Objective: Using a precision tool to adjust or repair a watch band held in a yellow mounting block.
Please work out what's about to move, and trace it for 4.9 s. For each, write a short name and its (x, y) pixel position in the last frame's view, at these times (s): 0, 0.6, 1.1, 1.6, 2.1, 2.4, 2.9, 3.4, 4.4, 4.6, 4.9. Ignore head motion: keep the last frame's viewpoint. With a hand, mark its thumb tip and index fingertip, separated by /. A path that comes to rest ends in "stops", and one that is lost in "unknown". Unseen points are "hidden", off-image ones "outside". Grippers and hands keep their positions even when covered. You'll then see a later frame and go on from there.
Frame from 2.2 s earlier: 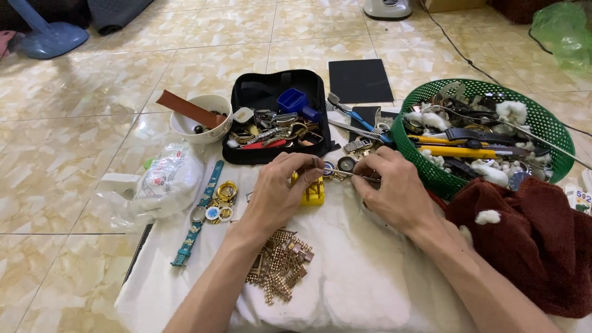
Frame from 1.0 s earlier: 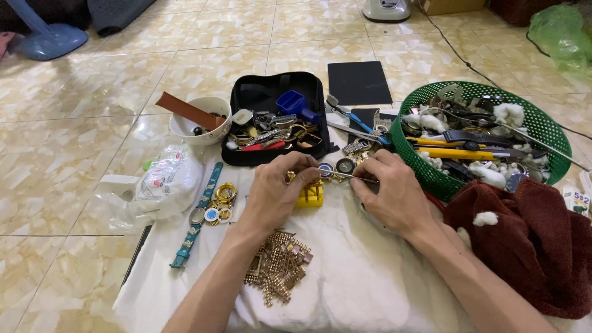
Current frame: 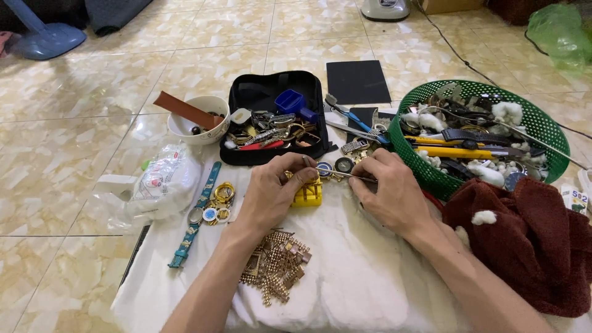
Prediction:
small watchmaker's hammer: (359, 178) (360, 178) (364, 170) (365, 171) (372, 160) (372, 159) (378, 149) (370, 152) (381, 144) (383, 147) (373, 153)
thin metal pin punch: (309, 162) (313, 166) (314, 166) (316, 167) (318, 170) (318, 170) (319, 170) hidden hidden hidden hidden
left hand: (316, 170)/(317, 167) (318, 173)/(320, 169) (317, 172)/(320, 170) (317, 172)/(319, 171) (320, 173)/(323, 172) (320, 173)/(325, 174) (320, 174)/(324, 179) (320, 174)/(325, 176) (320, 175)/(326, 175) stops
right hand: (354, 179)/(354, 178) (354, 179)/(353, 178) (366, 174)/(359, 169) (369, 173)/(362, 165) (381, 165)/(372, 158) (389, 156)/(381, 151) (386, 157)/(377, 152) (386, 154)/(376, 149) (386, 159)/(379, 153) stops

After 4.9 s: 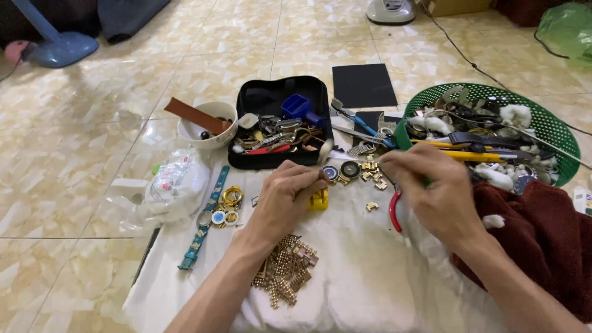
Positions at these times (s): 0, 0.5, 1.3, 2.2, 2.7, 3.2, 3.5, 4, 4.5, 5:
small watchmaker's hammer: (376, 157) (377, 158) (375, 159) (372, 165) (377, 158) (372, 166) (376, 162) (365, 178) (362, 183) (367, 184)
gold link watch band: hidden hidden hidden hidden hidden hidden hidden (299, 189) (288, 178) (286, 176)
thin metal pin punch: hidden hidden hidden hidden hidden hidden hidden (321, 176) (300, 161) (275, 149)
left hand: (324, 179)/(331, 176) (325, 180)/(330, 179) (325, 187)/(329, 176) (325, 187)/(330, 178) (323, 187)/(328, 181) (324, 186)/(328, 181) (325, 188)/(328, 182) (323, 186)/(325, 174) (314, 171)/(314, 160) (286, 156)/(288, 147)
right hand: (392, 163)/(385, 156) (390, 166)/(383, 158) (394, 164)/(385, 153) (390, 165)/(380, 158) (386, 171)/(377, 161) (385, 171)/(378, 161) (385, 173)/(378, 165) (375, 179)/(365, 174) (351, 184)/(348, 175) (310, 185)/(311, 185)

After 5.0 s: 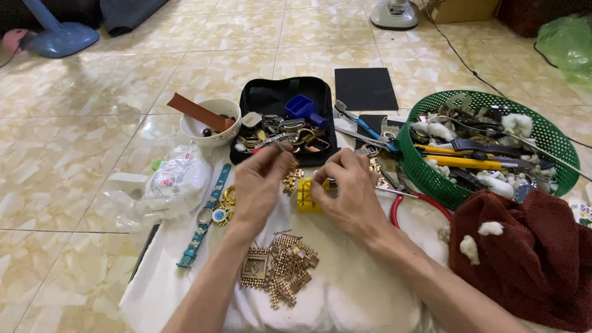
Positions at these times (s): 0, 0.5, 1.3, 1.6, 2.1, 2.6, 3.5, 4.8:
gold link watch band: (291, 176) (255, 146) (289, 179) (288, 177) (286, 173) (304, 170) (316, 184) (310, 183)
thin metal pin punch: (282, 148) (235, 131) (269, 147) hidden hidden hidden hidden hidden
left hand: (293, 156)/(295, 146) (250, 136)/(250, 129) (277, 147)/(281, 152) (271, 145)/(275, 150) (264, 145)/(268, 150) (298, 151)/(301, 153) (321, 175)/(324, 173) (328, 180)/(328, 179)
right hand: (316, 186)/(316, 186) (271, 197)/(272, 198) (289, 171)/(289, 169) (292, 170)/(293, 170) (291, 163)/(290, 158) (317, 168)/(314, 157) (330, 192)/(328, 183) (338, 195)/(334, 188)

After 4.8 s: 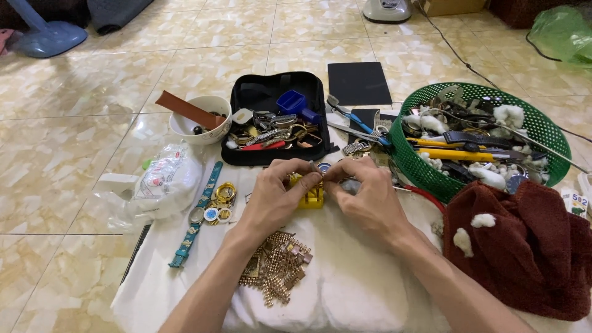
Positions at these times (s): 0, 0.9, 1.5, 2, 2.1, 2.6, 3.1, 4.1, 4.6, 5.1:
small watchmaker's hammer: (365, 180) (365, 180) (363, 177) (369, 175) (368, 174) (365, 172) (378, 157) (374, 164) (377, 155) (385, 146)
right hand: (328, 189)/(324, 182) (334, 184)/(330, 176) (350, 177)/(349, 175) (375, 177)/(367, 172) (373, 177)/(362, 170) (377, 173)/(368, 170) (393, 164)/(383, 158) stops

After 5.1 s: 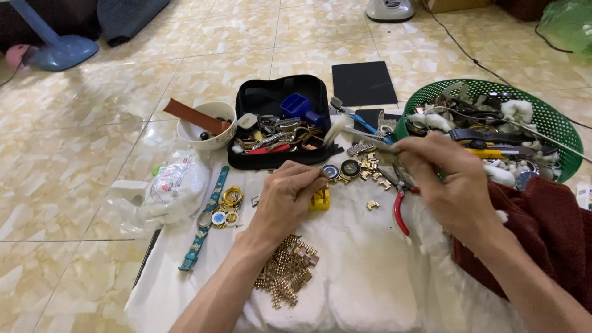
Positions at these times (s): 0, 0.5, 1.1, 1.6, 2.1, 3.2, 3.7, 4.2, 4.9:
small watchmaker's hammer: (388, 144) (382, 144) (389, 142) (362, 171) (360, 175) (365, 177) stops
gold link watch band: hidden hidden hidden (298, 186) (297, 172) (276, 170) (281, 172) (280, 180) (286, 179)
yellow mounting block: (318, 197) (318, 197) (318, 197) (318, 197) (318, 197) (318, 197) (318, 197) (318, 197) (297, 195)
thin metal pin punch: hidden hidden hidden hidden (288, 152) (235, 136) hidden hidden hidden
left hand: (325, 183)/(329, 172) (325, 182)/(329, 174) (325, 186)/(329, 174) (326, 182)/(327, 173) (300, 159)/(300, 151) (246, 141)/(248, 142) (258, 144)/(260, 147) (264, 147)/(266, 152) (268, 147)/(271, 152)
right hand: (400, 163)/(385, 158) (400, 156)/(390, 148) (404, 158)/(392, 149) (376, 173)/(367, 169) (350, 179)/(347, 173) (276, 194)/(277, 194) (269, 172)/(276, 162) (280, 170)/(281, 173) (287, 173)/(287, 169)

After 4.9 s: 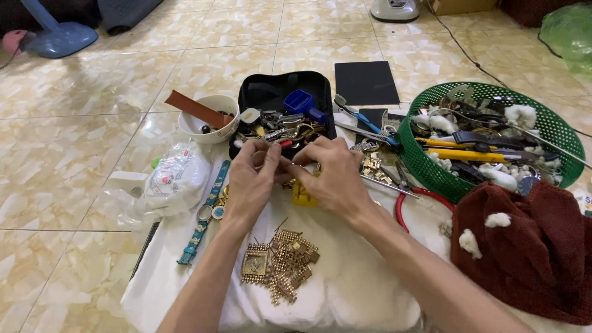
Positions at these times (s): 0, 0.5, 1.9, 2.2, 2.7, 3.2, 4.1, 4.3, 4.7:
yellow mounting block: (304, 192) (313, 188) stops
left hand: (274, 144)/(277, 149) (299, 153)/(296, 157) (321, 175)/(320, 169) (321, 175)/(321, 168) (323, 177)/(325, 169) (321, 177)/(322, 169) stops
right hand: (292, 171)/(292, 166) (328, 187)/(327, 183) (318, 200)/(323, 173) (316, 204)/(320, 168) (318, 203)/(321, 168) (316, 205)/(322, 166) stops

